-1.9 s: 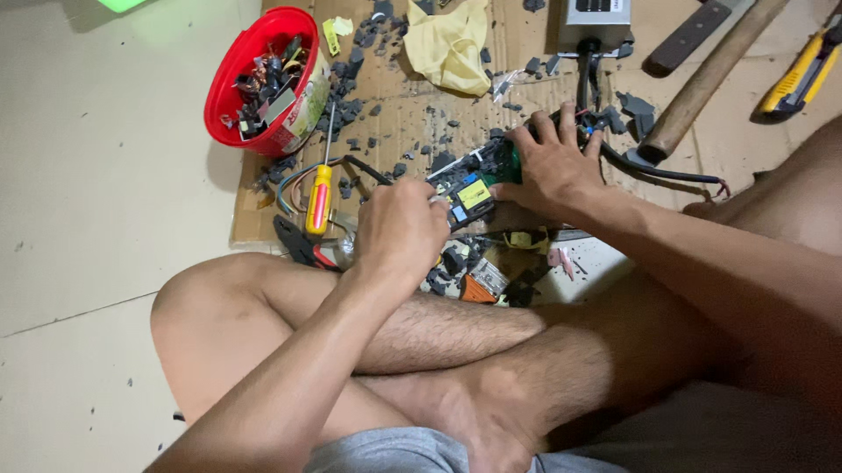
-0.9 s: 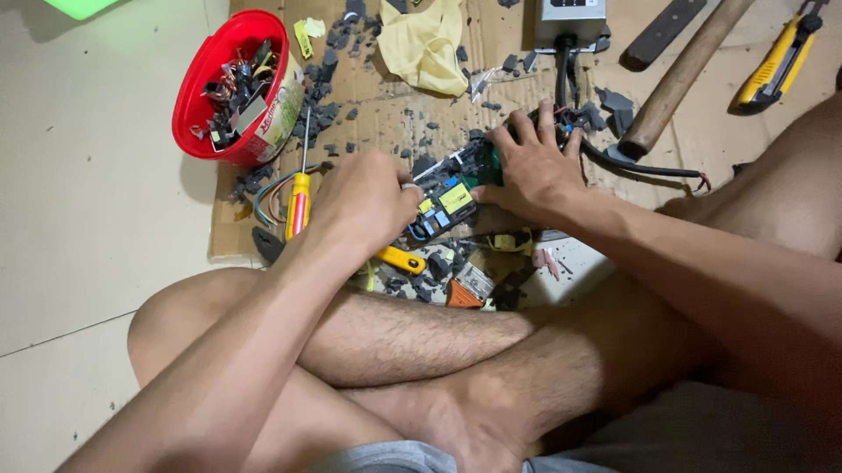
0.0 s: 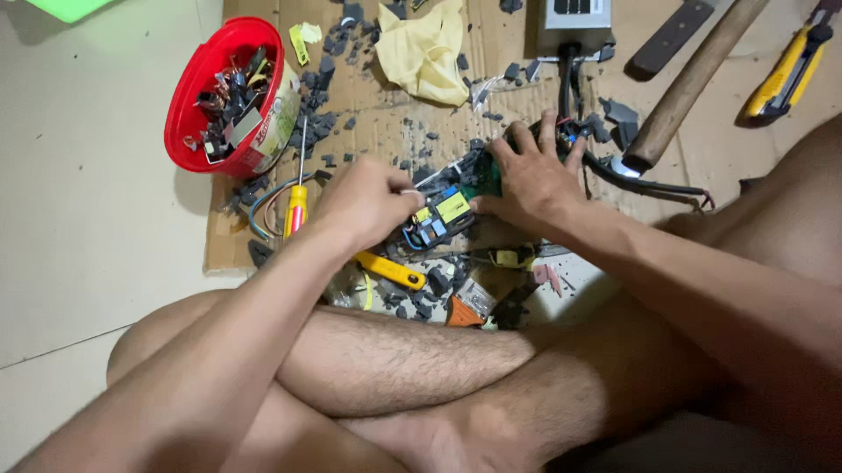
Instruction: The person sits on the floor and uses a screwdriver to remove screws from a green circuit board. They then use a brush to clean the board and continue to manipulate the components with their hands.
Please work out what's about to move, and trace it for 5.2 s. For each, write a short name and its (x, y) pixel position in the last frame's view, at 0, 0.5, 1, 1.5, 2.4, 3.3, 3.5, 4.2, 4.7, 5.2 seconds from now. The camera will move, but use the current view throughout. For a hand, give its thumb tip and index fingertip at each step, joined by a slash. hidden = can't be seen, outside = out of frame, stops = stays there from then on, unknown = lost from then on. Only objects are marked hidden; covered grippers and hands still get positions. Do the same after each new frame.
green circuit board: (471, 189) (474, 189) (475, 182) (470, 184) (478, 181) (473, 192) (472, 190) (471, 188) (482, 176) (472, 187)
clear-handled screwdriver: (413, 192) (403, 204) (438, 172) hidden hidden (409, 203) (419, 205) (418, 196) (418, 184) (417, 172)
left hand: (419, 211)/(422, 212) (404, 232)/(406, 225) (419, 220)/(421, 216) (400, 217)/(409, 219) (421, 203)/(426, 203) (421, 219)/(418, 205) (424, 219)/(425, 202) (415, 210)/(416, 204) (432, 182)/(444, 187) (419, 191)/(408, 190)

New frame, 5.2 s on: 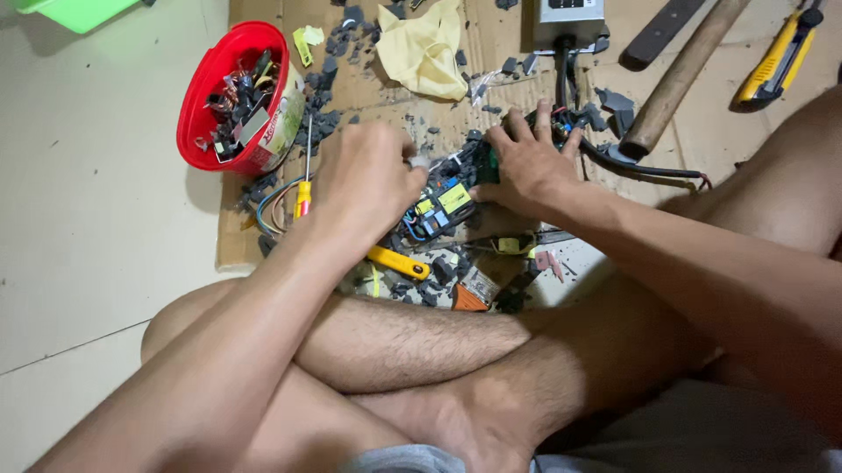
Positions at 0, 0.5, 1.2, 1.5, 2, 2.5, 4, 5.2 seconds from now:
clear-handled screwdriver: (420, 163) (411, 175) (405, 186) hidden hidden hidden (389, 181) (413, 173)
left hand: (421, 181)/(411, 181) (413, 192)/(402, 188) (406, 193)/(408, 187) (405, 201)/(406, 194) (406, 177)/(405, 180) (409, 173)/(413, 172) (391, 186)/(404, 178) (415, 182)/(414, 174)

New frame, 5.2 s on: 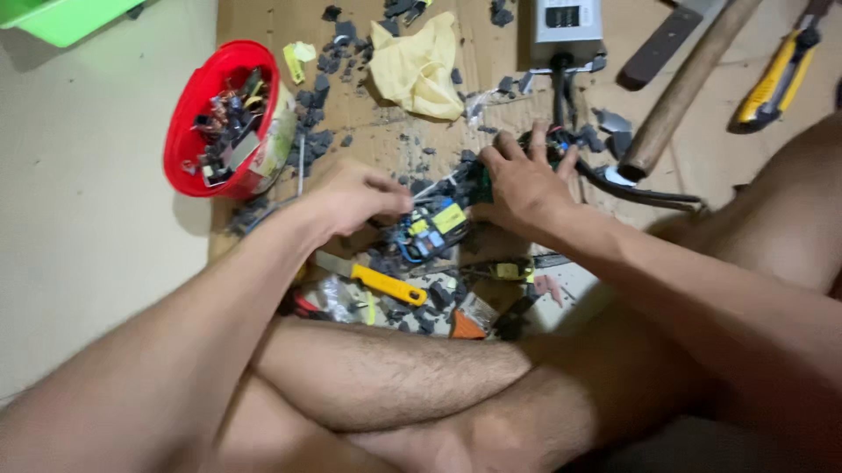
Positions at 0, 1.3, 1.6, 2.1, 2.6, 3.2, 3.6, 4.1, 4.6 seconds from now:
clear-handled screwdriver: (408, 201) (418, 181) (416, 192) (405, 219) (414, 201) (402, 203) (406, 208) (421, 202) (415, 207)
left hand: (410, 212)/(409, 202) (424, 182)/(417, 171) (407, 194)/(397, 188) (408, 205)/(408, 211) (414, 186)/(405, 195) (405, 188)/(393, 201) (403, 215)/(400, 207) (412, 222)/(404, 209) (455, 130)/(448, 143)

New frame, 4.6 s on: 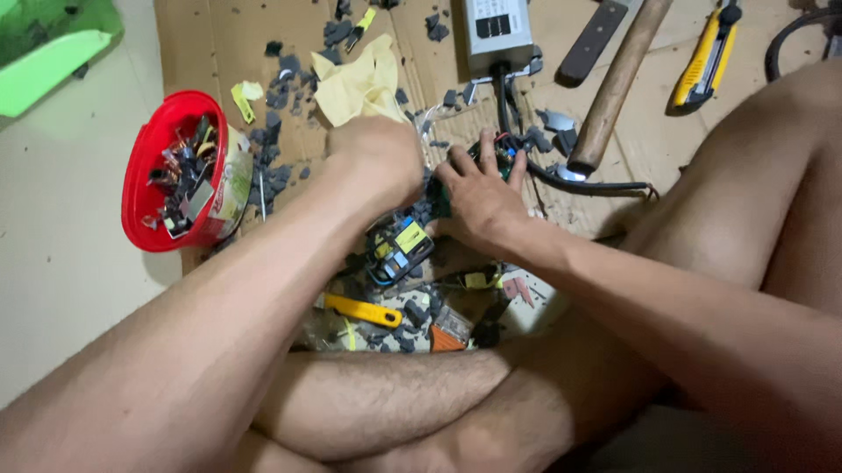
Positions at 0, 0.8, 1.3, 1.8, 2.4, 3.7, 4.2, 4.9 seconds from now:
green circuit board: (428, 215) (425, 220) (427, 221) (427, 222) (430, 225) (415, 245) stops
clear-handled screwdriver: (373, 233) (366, 241) (366, 228) (367, 229) (361, 242) (329, 305) (324, 299) (327, 293)
orange-handled paintbrush: (446, 336) (446, 336) (446, 336) (446, 336) (446, 336) (446, 336) (432, 312) (410, 274)
left hand: (402, 153)/(400, 164) (383, 255)/(371, 246) (370, 248)/(360, 241) (372, 249)/(362, 247) (369, 259)/(358, 251) (337, 314)/(324, 298) (333, 311)/(322, 297) (334, 303)/(324, 298)
right hand: (431, 231)/(442, 182) (432, 231)/(441, 183) (430, 230)/(440, 180) (431, 230)/(441, 180) (435, 239)/(437, 175) (441, 251)/(425, 230) (450, 326)/(436, 329) (441, 269)/(443, 250)

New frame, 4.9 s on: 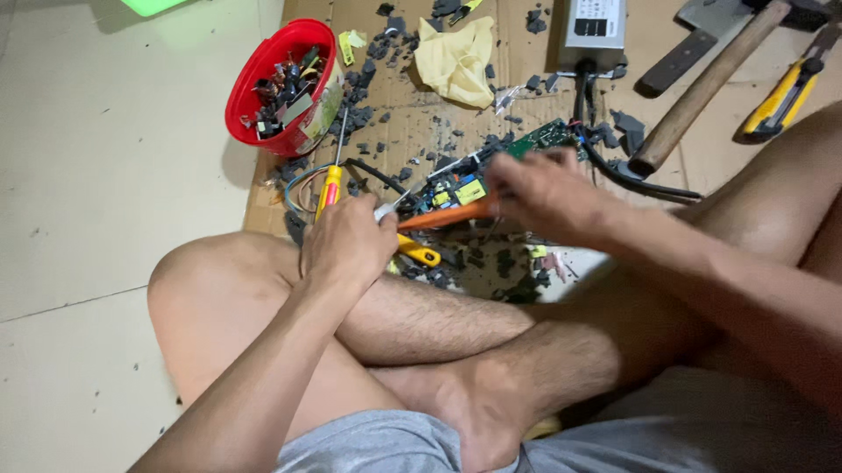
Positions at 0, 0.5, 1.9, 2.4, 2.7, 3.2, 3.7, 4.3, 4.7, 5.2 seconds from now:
green circuit board: (484, 171) (507, 175) (504, 175) (496, 168) (506, 161) (515, 182) (521, 177) (511, 189) (519, 188) (509, 184)
clear-handled screwdriver: (385, 210) hidden hidden (384, 218) (376, 224) (380, 228) (379, 227) (386, 198) (382, 224) (379, 223)
orange-handled paintbrush: (463, 213) (470, 158) (453, 179) (454, 221) (480, 205) (471, 200) (505, 196) (462, 175) (499, 182) (384, 155)
left hand: (391, 218)/(379, 218) (440, 173)/(429, 203) (421, 215)/(420, 215) (430, 245)/(426, 223) (455, 243)/(452, 217) (454, 244)/(458, 235) (479, 231)/(491, 231) (498, 243)/(503, 233) (427, 207)/(413, 198) (390, 179)/(383, 187)
right hand: (492, 215)/(499, 198) (531, 157)/(537, 130) (553, 174)/(549, 139) (539, 177)/(556, 144) (535, 175)/(553, 157) (532, 169)/(558, 161) (517, 183)/(541, 175) (521, 181)/(546, 171) (518, 180)/(537, 172) (514, 155)/(552, 168)

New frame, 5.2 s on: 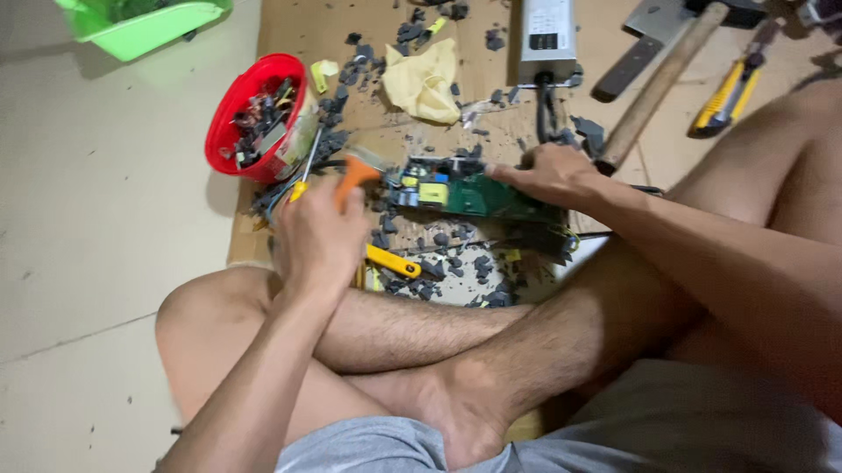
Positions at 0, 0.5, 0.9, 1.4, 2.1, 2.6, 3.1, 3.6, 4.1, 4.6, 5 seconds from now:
green circuit board: (479, 194) (468, 182) (470, 187) (472, 201) (470, 201) (467, 205) (459, 205) (459, 198) (467, 204) stops
clear-handled screwdriver: (356, 239) (355, 239) (330, 201) (387, 209) (403, 204) (437, 201) (450, 203) (456, 200) (434, 207) (445, 199) hidden
orange-handled paintbrush: (355, 175) (309, 208) (316, 228) stops
left hand: (361, 197)/(356, 205) (368, 258)/(342, 260) (339, 209)/(340, 218) (389, 216)/(390, 205) (412, 202)/(410, 206) (435, 211)/(435, 218) (452, 227)/(443, 215) (460, 217)/(482, 223) (429, 216)/(432, 203) (446, 207)/(443, 202) (459, 213)/(442, 219)
right hand: (481, 166)/(521, 176) (488, 214)/(489, 149) (500, 212)/(483, 157) (500, 214)/(475, 166) (490, 223)/(485, 165) (483, 224)/(478, 185) (481, 232)/(476, 180) stops

